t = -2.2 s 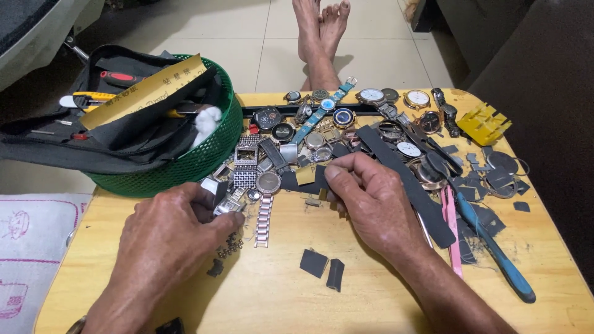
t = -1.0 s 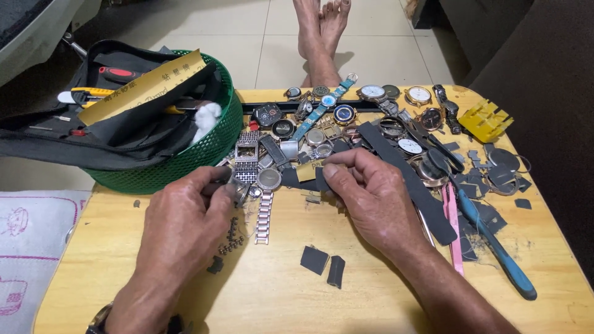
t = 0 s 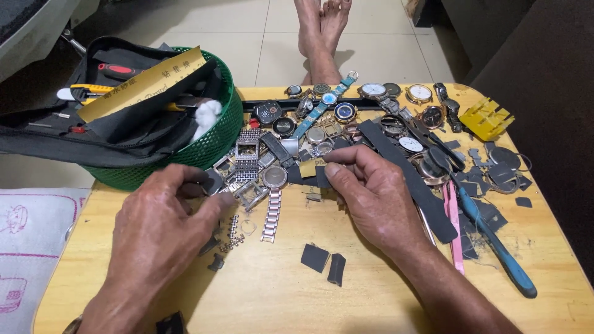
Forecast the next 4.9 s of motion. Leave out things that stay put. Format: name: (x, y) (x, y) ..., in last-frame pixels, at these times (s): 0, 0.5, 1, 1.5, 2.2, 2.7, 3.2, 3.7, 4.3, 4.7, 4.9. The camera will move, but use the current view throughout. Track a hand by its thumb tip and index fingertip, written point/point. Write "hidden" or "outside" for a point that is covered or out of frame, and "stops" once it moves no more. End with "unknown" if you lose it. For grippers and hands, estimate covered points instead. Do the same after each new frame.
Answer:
small dark sandpaper piece: (323, 177) (322, 179) (321, 179) (322, 173) (326, 168) (329, 174) (348, 154) (346, 156) (330, 166) (340, 156) (337, 153)
silver metal link watch band: hidden hidden hidden hidden (283, 167) (320, 185) (339, 176) (332, 183) (331, 177) stops
left hand: (229, 204)/(203, 185) (230, 199)/(226, 185) (227, 198)/(217, 201) (239, 167)/(244, 135) (281, 149)/(287, 143) (314, 174)/(325, 152) (331, 195)/(333, 172) (328, 184)/(336, 185) (323, 184)/(342, 167) stops
right hand: (330, 175)/(325, 163) (328, 176)/(324, 164) (328, 177)/(324, 166) (326, 181)/(323, 153) (338, 168)/(336, 156) (334, 171)/(335, 166) (356, 153)/(362, 143) (356, 150)/(360, 148) (336, 166)/(339, 156) (347, 159)/(353, 153) (343, 161)/(350, 146)

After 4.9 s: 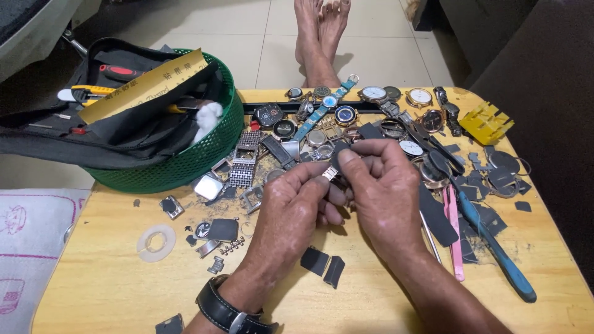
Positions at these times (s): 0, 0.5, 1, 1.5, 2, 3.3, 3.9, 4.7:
small dark sandpaper piece: (339, 154) (337, 154) (325, 167) (330, 167) (327, 168) (342, 150) (340, 151) (338, 153)
silver metal link watch band: (330, 173) (326, 174) (323, 180) (326, 176) hidden (338, 165) (331, 172) (330, 170)
left hand: (323, 181)/(341, 168) (319, 180)/(336, 170) (323, 182)/(342, 171) (323, 179)/(341, 175) (321, 183)/(337, 164) (336, 167)/(343, 133) (327, 177)/(323, 141) (325, 176)/(323, 140)
right hand: (344, 162)/(352, 147) (341, 163)/(346, 155) (333, 169)/(336, 153) (337, 167)/(341, 156) (333, 170)/(340, 160) (351, 153)/(358, 146) (343, 162)/(351, 148) (344, 162)/(349, 154)

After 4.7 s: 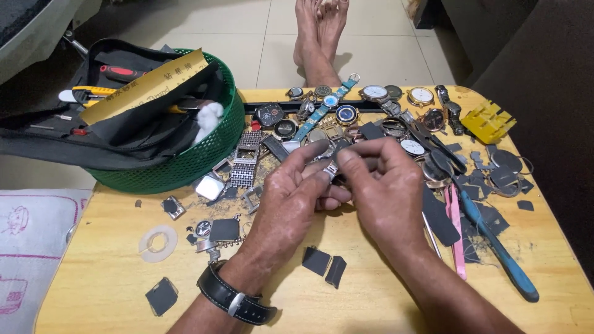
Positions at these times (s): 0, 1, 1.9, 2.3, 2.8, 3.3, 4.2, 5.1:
small dark sandpaper piece: (339, 153) (336, 158) (335, 163) (337, 157) (339, 156) (334, 167) (340, 159) (343, 152)

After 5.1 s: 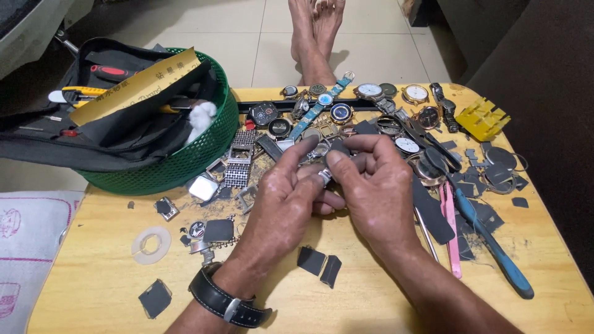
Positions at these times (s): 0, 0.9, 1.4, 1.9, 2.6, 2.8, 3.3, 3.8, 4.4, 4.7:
small dark sandpaper piece: (337, 151) (331, 159) (335, 152) (333, 155) (339, 155) (336, 157) (335, 153) (338, 153) (330, 170) (329, 177)
left hand: (318, 178)/(312, 133) (317, 178)/(313, 134) (319, 181)/(315, 144) (315, 184)/(318, 143) (336, 181)/(339, 183) (331, 182)/(339, 194) (317, 175)/(336, 171) (320, 178)/(321, 143) (318, 173)/(315, 138) (314, 175)/(314, 142)
right hand: (334, 162)/(345, 142) (334, 163)/(339, 153) (339, 163)/(341, 148) (336, 163)/(341, 148) (347, 160)/(353, 138) (341, 166)/(340, 146) (337, 165)/(339, 148) (336, 168)/(347, 143) (332, 173)/(337, 154) (331, 172)/(333, 160)

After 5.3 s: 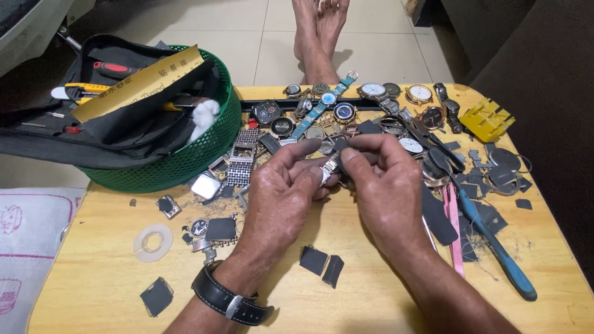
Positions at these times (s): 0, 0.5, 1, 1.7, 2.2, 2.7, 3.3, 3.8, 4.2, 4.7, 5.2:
small dark sandpaper piece: (341, 152) (337, 156) (332, 165) (331, 169) (330, 168) (334, 160) (332, 164) (337, 155) (329, 169) stops
right hand: (347, 160)/(349, 143) (337, 168)/(345, 150) (337, 171)/(345, 152) (332, 172)/(342, 149) (334, 173)/(337, 161) (339, 167)/(343, 154) (337, 169)/(339, 159) (341, 163)/(346, 148) (334, 171)/(336, 157) stops

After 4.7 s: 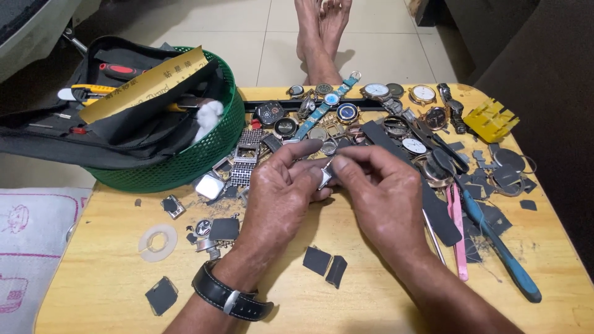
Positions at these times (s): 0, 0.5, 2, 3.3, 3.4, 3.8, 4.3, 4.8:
small dark sandpaper piece: (333, 166) (332, 169) (342, 158) (338, 166) (338, 166) (338, 166) (335, 175) (332, 170)
left hand: (319, 174)/(318, 142) (320, 177)/(323, 146) (318, 173)/(316, 140) (327, 183)/(323, 142) stops
right hand: (338, 170)/(337, 158) (337, 168)/(334, 157) (346, 160)/(346, 150) (343, 168)/(342, 156) (345, 169)/(342, 158) (343, 169)/(342, 159) (340, 173)/(338, 163) (338, 172)/(335, 162)

